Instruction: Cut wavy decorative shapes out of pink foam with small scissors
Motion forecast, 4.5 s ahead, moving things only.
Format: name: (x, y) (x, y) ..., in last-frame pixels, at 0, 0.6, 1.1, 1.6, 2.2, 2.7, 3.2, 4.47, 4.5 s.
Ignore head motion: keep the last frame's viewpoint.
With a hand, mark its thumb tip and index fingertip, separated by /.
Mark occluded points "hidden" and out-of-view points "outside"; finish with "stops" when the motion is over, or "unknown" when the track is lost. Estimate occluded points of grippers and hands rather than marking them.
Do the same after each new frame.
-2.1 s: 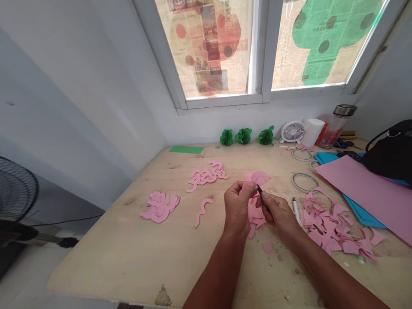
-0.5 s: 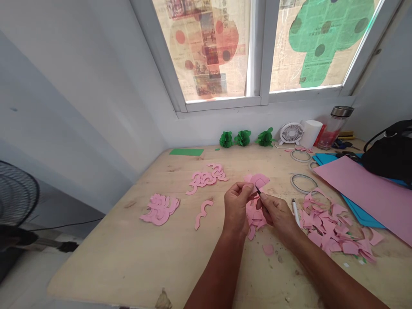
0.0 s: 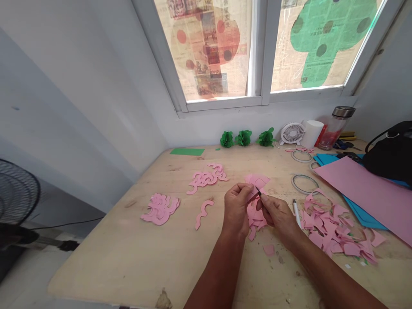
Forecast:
pink foam sheet with traced outlines: (257, 185) (256, 187) (256, 189) (256, 190) (255, 191) (255, 190) (257, 191) (258, 194) (259, 195)
right hand: (262, 196)/(258, 211) (264, 195)/(260, 209) (265, 194)/(259, 210) (264, 194)/(262, 210) (263, 195)/(260, 211) (263, 194)/(261, 211) (264, 193)/(261, 210) (266, 195)/(265, 212) (266, 195)/(267, 213)

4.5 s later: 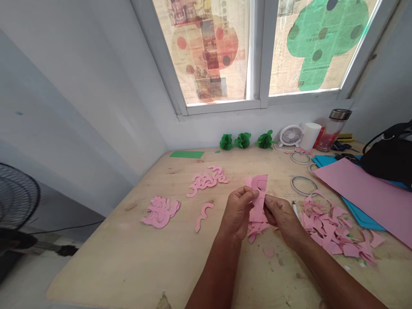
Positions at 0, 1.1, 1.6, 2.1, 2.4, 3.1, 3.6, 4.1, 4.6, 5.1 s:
small black scissors: (266, 205) (266, 209) (266, 210) hidden hidden hidden (269, 213) stops
pink foam sheet with traced outlines: (258, 197) (257, 199) (257, 199) (260, 198) (262, 198) (264, 197) (266, 196) stops

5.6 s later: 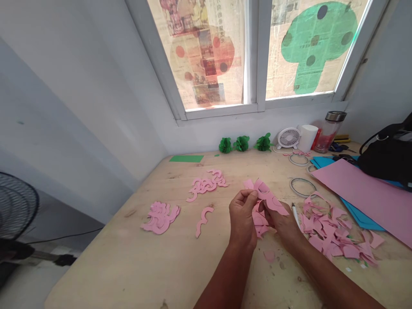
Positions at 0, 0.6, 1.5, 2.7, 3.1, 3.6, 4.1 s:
small black scissors: (266, 211) (266, 210) (272, 195) (280, 195) (270, 200) (282, 194) (285, 193)
pink foam sheet with traced outlines: (269, 199) (271, 199) (264, 200) (257, 216) stops
wavy pink foam cutout: hidden hidden hidden (256, 188) (256, 183) (265, 190) (268, 189)
left hand: (258, 192)/(258, 196) (259, 193)/(260, 198) (251, 190)/(249, 193) (256, 190)/(254, 192) (259, 193)/(257, 198) (266, 199)/(262, 202) (266, 196)/(264, 201)
right hand: (263, 202)/(263, 214) (263, 199)/(267, 217) (268, 195)/(267, 205) (268, 195)/(268, 200) (261, 201)/(262, 208) (270, 195)/(270, 200) (273, 193)/(274, 199)

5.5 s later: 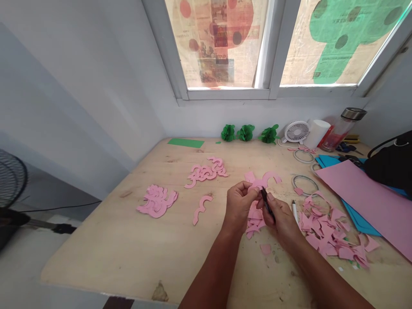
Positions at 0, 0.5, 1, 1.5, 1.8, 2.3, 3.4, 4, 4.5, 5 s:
wavy pink foam cutout: (265, 179) (265, 180) (266, 179) (266, 181) (267, 182) (266, 184) (267, 190) (270, 187) (267, 188) (263, 190)

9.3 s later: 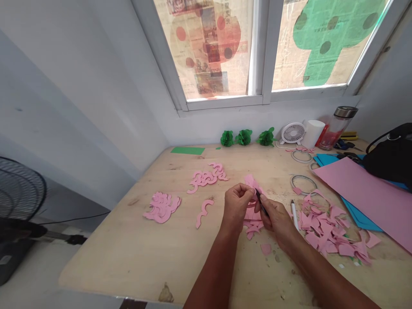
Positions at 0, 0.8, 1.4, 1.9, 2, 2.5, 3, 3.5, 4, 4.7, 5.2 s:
small black scissors: (261, 203) (259, 202) (259, 200) (259, 201) (259, 201) (263, 200) (281, 193) (281, 193) (278, 193) (279, 191) (286, 190)
pink foam sheet with traced outlines: (252, 213) (252, 213) (252, 213) (252, 213) (252, 213) (252, 213) (252, 213) (258, 211) (258, 202) (260, 204) (262, 188)
wavy pink foam cutout: (256, 191) (256, 191) (256, 192) (255, 193) (255, 193) (257, 195) (234, 189) hidden hidden (235, 219) (235, 219)
left hand: (257, 191)/(254, 195) (256, 194)/(254, 198) (256, 195)/(254, 199) (255, 196)/(253, 200) (255, 196)/(253, 199) (259, 197)/(254, 190) (232, 193)/(233, 189) (244, 214)/(244, 208) (239, 209)/(241, 211) (246, 191)/(240, 191) (266, 195)/(264, 198)
right hand: (261, 195)/(258, 212) (260, 196)/(258, 213) (259, 196)/(258, 213) (259, 197)/(258, 215) (258, 197)/(259, 215) (264, 194)/(263, 210) (283, 185)/(272, 195) (283, 185)/(272, 195) (281, 186)/(270, 196) (268, 193)/(270, 196) (273, 189)/(276, 193)

